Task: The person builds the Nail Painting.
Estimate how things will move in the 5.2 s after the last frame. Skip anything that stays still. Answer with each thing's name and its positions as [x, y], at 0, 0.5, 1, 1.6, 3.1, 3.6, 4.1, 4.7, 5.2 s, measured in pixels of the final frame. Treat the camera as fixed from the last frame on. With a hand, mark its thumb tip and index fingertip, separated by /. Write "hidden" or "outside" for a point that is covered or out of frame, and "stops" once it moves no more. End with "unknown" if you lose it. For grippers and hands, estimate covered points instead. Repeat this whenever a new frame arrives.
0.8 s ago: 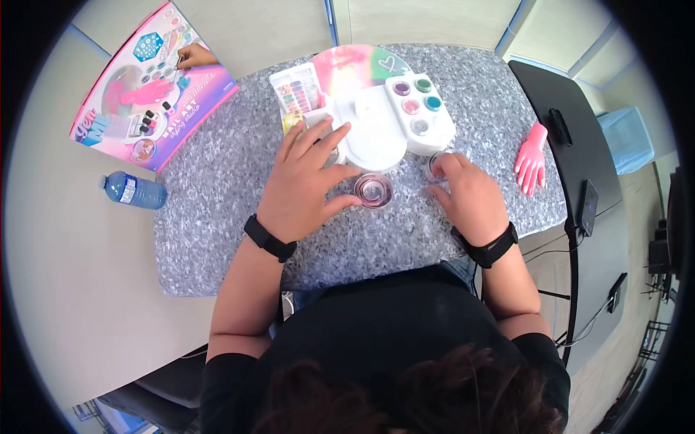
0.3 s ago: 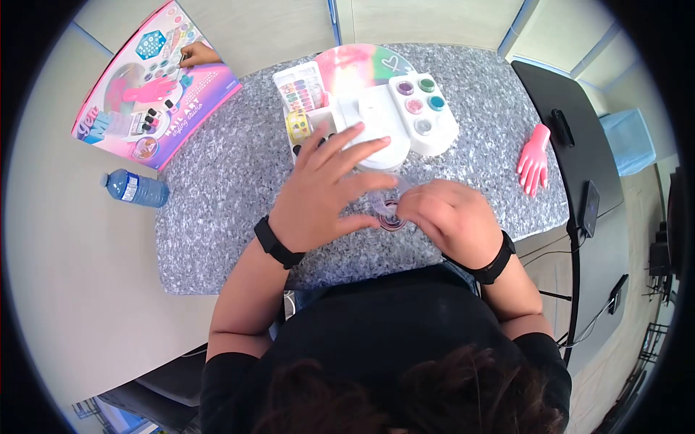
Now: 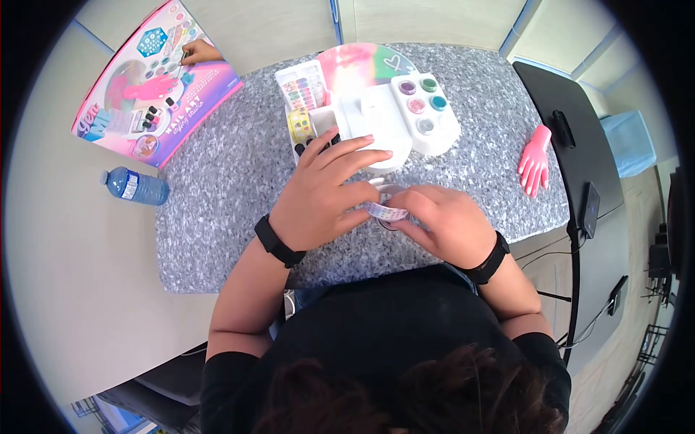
pink patterned tape roll: [390, 221] [394, 215] [390, 213] [385, 161] [336, 121] stops
pale lilac patterned tape roll: [387, 203] [393, 218] [389, 209] [361, 162] [328, 123] stops
pink practice hand: [534, 158] [534, 158] [534, 158] [534, 158] [516, 132] [390, 100] [368, 105] [385, 110] [385, 110]
left hand: [365, 210]/[366, 202] [373, 238]/[367, 216] [374, 235]/[369, 211] [354, 181]/[351, 168] [238, 114]/[268, 104] [237, 114]/[268, 105] [256, 118]/[276, 108] [243, 110]/[267, 101] [250, 73]/[282, 81]
right hand: [400, 222]/[396, 204] [418, 233]/[414, 228] [415, 239]/[407, 219] [388, 180]/[384, 142] [517, 136]/[517, 117] [389, 123]/[396, 85] [361, 139]/[370, 94] [457, 36]/[436, 37] [462, 48]/[435, 60]

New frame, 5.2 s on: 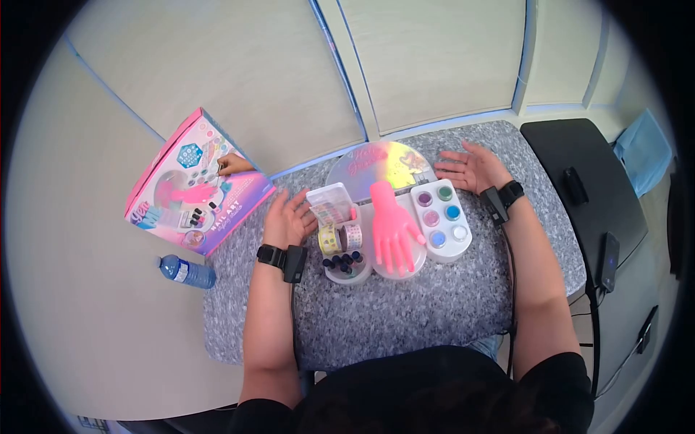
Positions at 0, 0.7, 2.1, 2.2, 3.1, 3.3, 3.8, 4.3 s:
iridescent semicircular backdrop: [380, 168] [376, 161] [386, 181] [387, 181] [378, 165] [369, 146] [364, 137] [364, 137]
white nail station base with accessories: [395, 235] [395, 235] [395, 235] [395, 235] [396, 226] [388, 206] [379, 198] [379, 198]
left hand: [279, 186]/[308, 189] [322, 198]/[329, 186] [318, 204]/[322, 195] [317, 206]/[323, 198] [284, 224]/[311, 228] [279, 222]/[307, 218] [273, 220]/[303, 210] [252, 227]/[276, 226]
right hand: [463, 137]/[441, 153] [447, 158]/[434, 155] [447, 171]/[441, 173] [445, 173]/[440, 175] [467, 164]/[458, 191] [465, 161]/[450, 175] [461, 159]/[442, 171] [484, 154]/[460, 169]

